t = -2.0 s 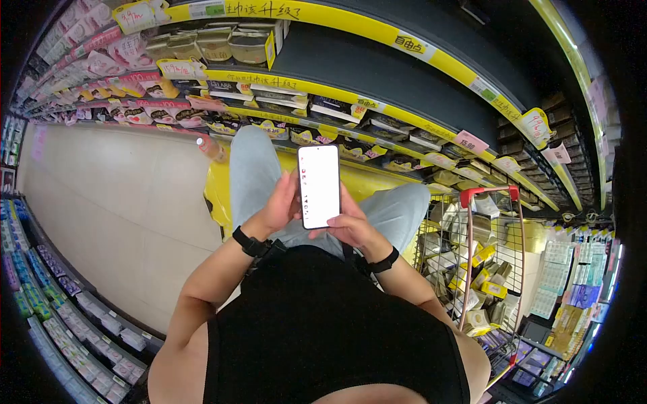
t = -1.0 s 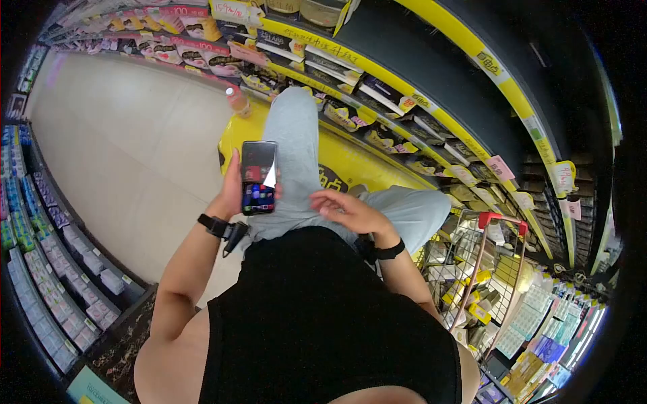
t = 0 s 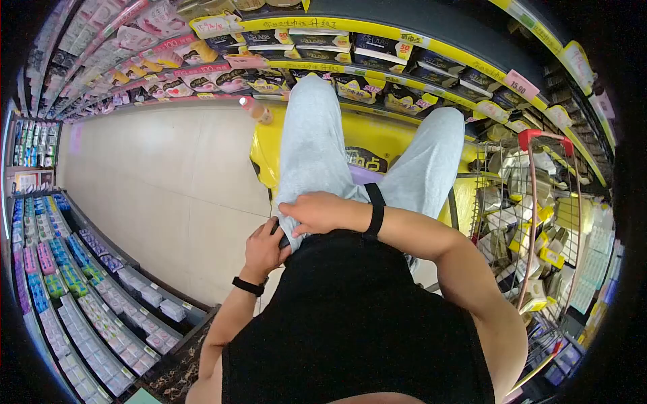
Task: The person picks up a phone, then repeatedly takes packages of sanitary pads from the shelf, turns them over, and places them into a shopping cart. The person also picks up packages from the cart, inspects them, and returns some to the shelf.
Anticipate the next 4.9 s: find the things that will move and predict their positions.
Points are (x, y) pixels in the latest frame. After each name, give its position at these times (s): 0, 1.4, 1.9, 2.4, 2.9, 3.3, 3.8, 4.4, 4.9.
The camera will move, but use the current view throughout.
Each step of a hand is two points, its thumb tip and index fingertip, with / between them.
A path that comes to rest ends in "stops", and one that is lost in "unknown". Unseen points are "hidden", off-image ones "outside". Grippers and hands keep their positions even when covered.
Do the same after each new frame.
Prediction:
left hand: (290, 246)/(284, 226) (283, 234)/(280, 225) (285, 262)/(285, 250) (288, 240)/(287, 231) (284, 236)/(286, 230) (300, 217)/(300, 211) (308, 207)/(305, 202) (325, 148)/(316, 140) (393, 120)/(372, 120)
right hand: (298, 233)/(292, 214) (269, 243)/(268, 238) (270, 238)/(272, 234) (271, 233)/(271, 227) (277, 218)/(276, 213) (297, 204)/(296, 198) (300, 201)/(301, 194) (452, 84)/(448, 86) (546, 188)/(554, 202)

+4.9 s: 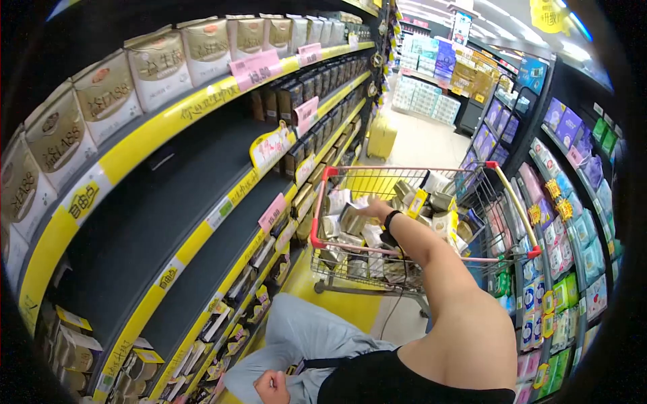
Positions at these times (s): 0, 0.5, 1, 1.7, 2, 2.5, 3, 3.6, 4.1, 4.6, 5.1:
gold and blue pad package: (352, 218) (341, 218) (341, 213) (260, 363) (228, 394) (248, 367) (221, 338) (218, 353) (162, 333) (154, 346) (154, 345)
left hand: (281, 371)/(277, 383) (285, 376)/(283, 386) (291, 383)/(289, 389) (262, 396)/(228, 379) outside (242, 397)/(231, 386) (254, 403)/(235, 390) (277, 401)/(266, 394) (282, 399)/(273, 394) (286, 391)/(282, 387) (301, 384)/(298, 381)
right hand: (359, 212)/(371, 200) (346, 226)/(343, 202) (342, 209)/(350, 198) (257, 357)/(227, 339) (228, 362)/(218, 359) (249, 354)/(232, 345) (221, 324)/(203, 309) (213, 352)/(196, 338) (168, 334)/(154, 320) (163, 349)/(142, 329) (273, 276)/(270, 272)

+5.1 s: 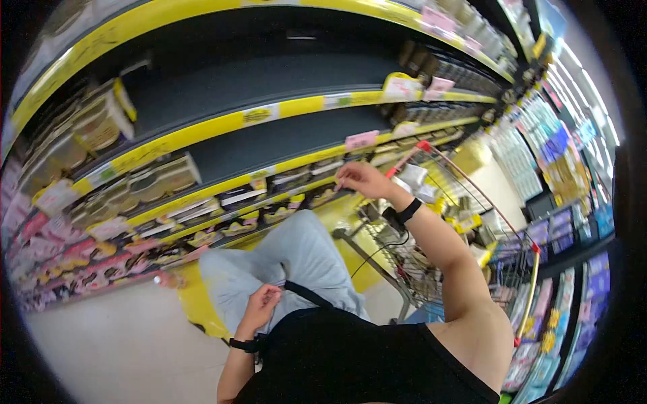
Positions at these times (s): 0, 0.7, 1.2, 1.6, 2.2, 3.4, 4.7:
gold, black and yellow pad package: hidden hidden hidden (273, 250) (264, 273) (274, 267) (265, 246)
left hand: (280, 294)/(279, 291) (279, 288)/(279, 286) (286, 276)/(283, 272) (248, 253)/(268, 248) (261, 292)/(235, 261) (268, 286)/(238, 261) (260, 275)/(261, 271)
right hand: (341, 182)/(340, 178) (397, 214)/(400, 199) (433, 176)/(437, 169) (291, 263)/(282, 235) (295, 278)/(266, 246) (290, 257)/(273, 248) (278, 247)/(270, 223)

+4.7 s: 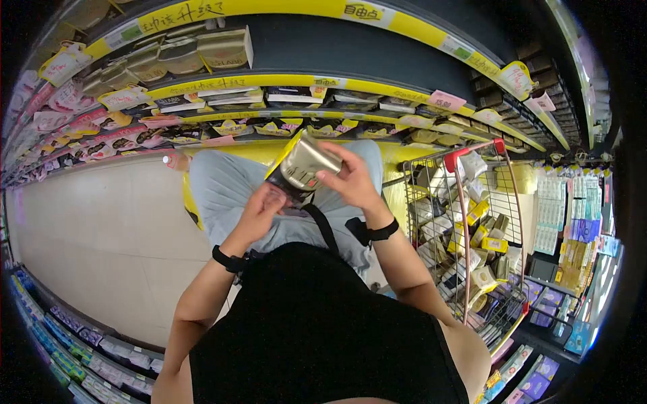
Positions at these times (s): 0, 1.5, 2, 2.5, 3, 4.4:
gold, black and yellow pad package: (302, 168) (246, 25) hidden hidden hidden hidden
gold, black and yellow pad package: hidden hidden hidden hidden (464, 239) (352, 189)
left hand: (282, 198)/(284, 193) (282, 207)/(281, 207) (274, 202)/(275, 204) (292, 165)/(294, 174) (257, 185)/(255, 191) (300, 193)/(308, 181)
right hand: (318, 176)/(320, 144) (261, 27)/(254, 14) (308, 61)/(323, 21) (487, 186)/(495, 178) (461, 230)/(466, 236) (357, 184)/(355, 151)

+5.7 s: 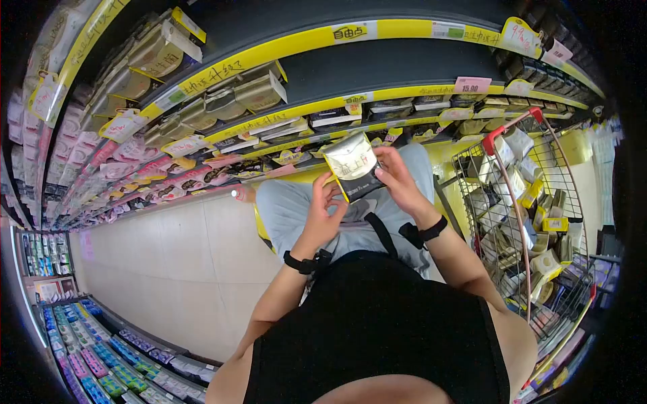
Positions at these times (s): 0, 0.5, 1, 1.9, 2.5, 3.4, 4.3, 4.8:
gold, black and yellow pad package: (354, 167) (359, 178) (313, 23) (177, 7) (175, 6) hidden hidden hidden
gold, black and yellow pad package: (555, 224) (555, 224) (555, 224) (555, 224) (555, 224) (555, 224) (545, 221) (562, 191)
left hand: (346, 204)/(331, 172) (349, 214)/(335, 176) (344, 212)/(331, 179) (297, 212)/(295, 193) (315, 214)/(322, 211) (362, 206)/(364, 204) (362, 219)/(363, 217) (358, 221)/(360, 218)
right hand: (375, 170)/(373, 153) (372, 182)/(375, 168) (333, 13)/outside (194, 5)/outside (199, 6)/outside (583, 182)/(580, 185) (548, 231)/(554, 215) (576, 193)/(575, 192)

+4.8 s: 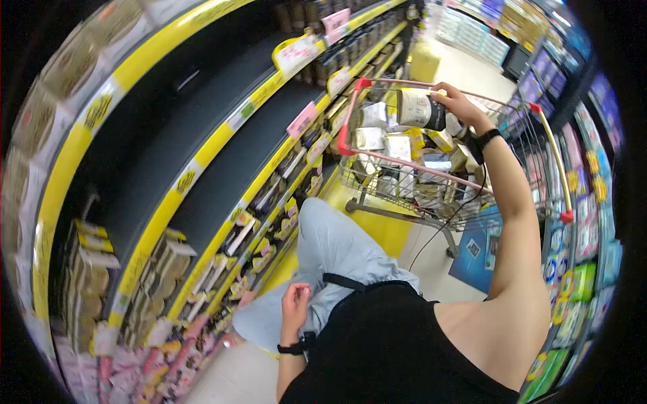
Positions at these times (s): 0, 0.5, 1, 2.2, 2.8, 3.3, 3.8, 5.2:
gold, black and yellow pad package: (421, 109) (259, 303) (267, 296) (236, 229) (192, 195) (159, 212) hidden hidden
left hand: (308, 291)/(308, 288) (258, 313)/(247, 302) (256, 297)/(247, 292) (265, 305)/(265, 298) (262, 326)/(267, 323) (258, 347)/(260, 345) (276, 337)/(274, 335) (289, 282)/(291, 285)
right hand: (432, 94)/(432, 95) (271, 297)/(260, 289) (277, 288)/(266, 281) (244, 218)/(241, 198) (191, 183)/(190, 164) (167, 206)/(159, 193) (166, 209)/(157, 199) (462, 145)/(474, 139)

